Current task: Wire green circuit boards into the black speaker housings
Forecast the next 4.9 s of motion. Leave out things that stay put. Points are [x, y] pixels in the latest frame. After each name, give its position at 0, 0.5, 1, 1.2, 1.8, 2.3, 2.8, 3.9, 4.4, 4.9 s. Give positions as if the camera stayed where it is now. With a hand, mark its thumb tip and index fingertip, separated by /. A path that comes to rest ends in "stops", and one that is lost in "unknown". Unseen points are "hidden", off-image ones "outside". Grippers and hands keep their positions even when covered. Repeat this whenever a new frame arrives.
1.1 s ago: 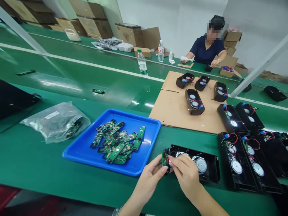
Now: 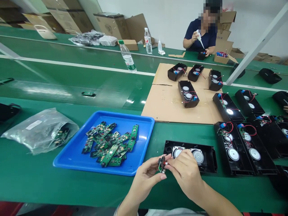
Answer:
green circuit board: [162, 164] [163, 167] [151, 166] [150, 176] [179, 163] [179, 164] [178, 165] [180, 158] [180, 162] [179, 161]
left hand: [166, 174]/[165, 157] [168, 177]/[168, 164] [157, 171]/[153, 162] [152, 181]/[149, 173] [177, 168]/[180, 161] [179, 167]/[184, 160] [178, 167]/[185, 161] [180, 159]/[183, 155] [179, 163]/[186, 159] [179, 162]/[184, 158]
right hand: [167, 163]/[167, 169] [169, 164]/[167, 171] [184, 162]/[179, 154] [196, 155]/[190, 156] [188, 161]/[184, 166] [186, 161]/[185, 169] [183, 162]/[180, 163] [186, 160]/[185, 166] [184, 162]/[184, 160] [190, 174]/[188, 148]

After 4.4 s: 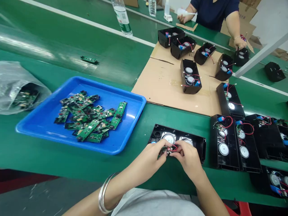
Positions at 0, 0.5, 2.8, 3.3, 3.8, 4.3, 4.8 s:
black speaker housing: [191, 76] [191, 76] [191, 76] [191, 76] [180, 150] stops
green circuit board: [90, 60] [90, 60] hidden hidden [128, 146] [124, 158] [125, 149]
right hand: [171, 152]/[172, 149] [175, 163]/[178, 137] unknown

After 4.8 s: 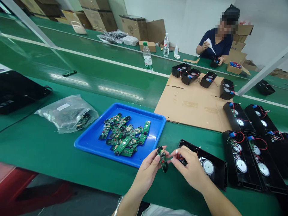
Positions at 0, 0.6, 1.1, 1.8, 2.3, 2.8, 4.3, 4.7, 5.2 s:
green circuit board: [162, 158] [162, 150] [169, 152] [172, 156] [174, 172] [184, 159] [189, 161] [186, 158] [191, 160]
left hand: [161, 154]/[166, 148] [165, 151]/[152, 151] [169, 153]/[168, 147] [172, 161]/[171, 155] [177, 174]/[174, 163] [187, 164]/[184, 155] [188, 165]/[191, 160] [187, 163]/[186, 155] [191, 164]/[191, 154]
right hand: [172, 156]/[170, 162] [187, 146]/[183, 146] [177, 155]/[173, 161] [179, 156]/[174, 164] [192, 166]/[187, 170] [199, 162]/[195, 165] [196, 160]/[193, 164] [197, 153]/[194, 154] [201, 167]/[194, 168]

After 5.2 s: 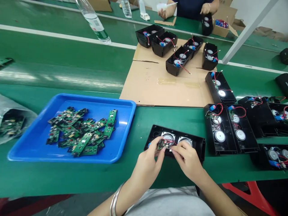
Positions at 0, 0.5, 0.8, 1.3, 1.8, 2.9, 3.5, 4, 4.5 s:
black speaker housing: [176, 144] [176, 144] [176, 144] [176, 144] [175, 143] [277, 45] [240, 79] [247, 80] [247, 80]
green circuit board: [165, 144] [165, 144] [164, 142] [165, 145] [168, 147] [265, 45] hidden hidden hidden
black speaker housing: [178, 61] [178, 61] [178, 61] [178, 61] [178, 61] [178, 61] [179, 62] [171, 86] [157, 131]
black speaker housing: [210, 56] [210, 56] [210, 56] [210, 56] [210, 56] [210, 56] [210, 56] [213, 56] [195, 64]
left hand: [164, 148]/[165, 138] [166, 148]/[167, 137] [166, 147]/[167, 136] [165, 149]/[172, 141] [165, 151]/[169, 143] [183, 114]/[183, 103] [177, 75]/[175, 72] unknown
right hand: [175, 150]/[168, 151] [174, 149]/[170, 151] [173, 150]/[169, 150] [172, 149]/[170, 149] [175, 150]/[178, 134] [251, 68]/[282, 51] [235, 77]/[241, 76] [198, 66]/[200, 63] [183, 80]/[184, 77]

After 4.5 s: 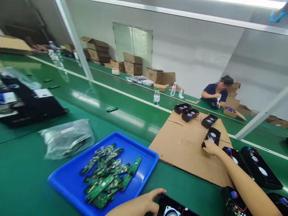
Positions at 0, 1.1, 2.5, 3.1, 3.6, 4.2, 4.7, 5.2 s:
black speaker housing: [176, 209] outside stops
black speaker housing: [212, 139] [210, 155] stops
green circuit board: hidden [138, 180] outside outside outside outside outside outside
left hand: outside [136, 180]/[135, 180] outside outside outside outside outside outside
right hand: [201, 148]/[202, 145] outside outside outside outside outside outside outside/[188, 215]

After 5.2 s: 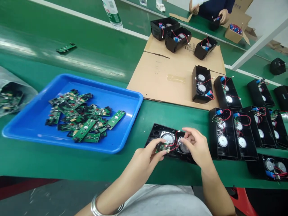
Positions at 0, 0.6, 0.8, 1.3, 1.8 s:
green circuit board: [164, 148] [168, 143] [170, 144] [170, 144] [171, 146]
left hand: [163, 150]/[167, 143] [168, 145]/[169, 139] [171, 146]/[171, 139] [171, 146]/[173, 139] [171, 148]/[176, 142]
right hand: [178, 138]/[178, 131] [180, 149]/[174, 151] [178, 147]/[173, 151] [178, 147]/[175, 155] [174, 148]/[170, 145]

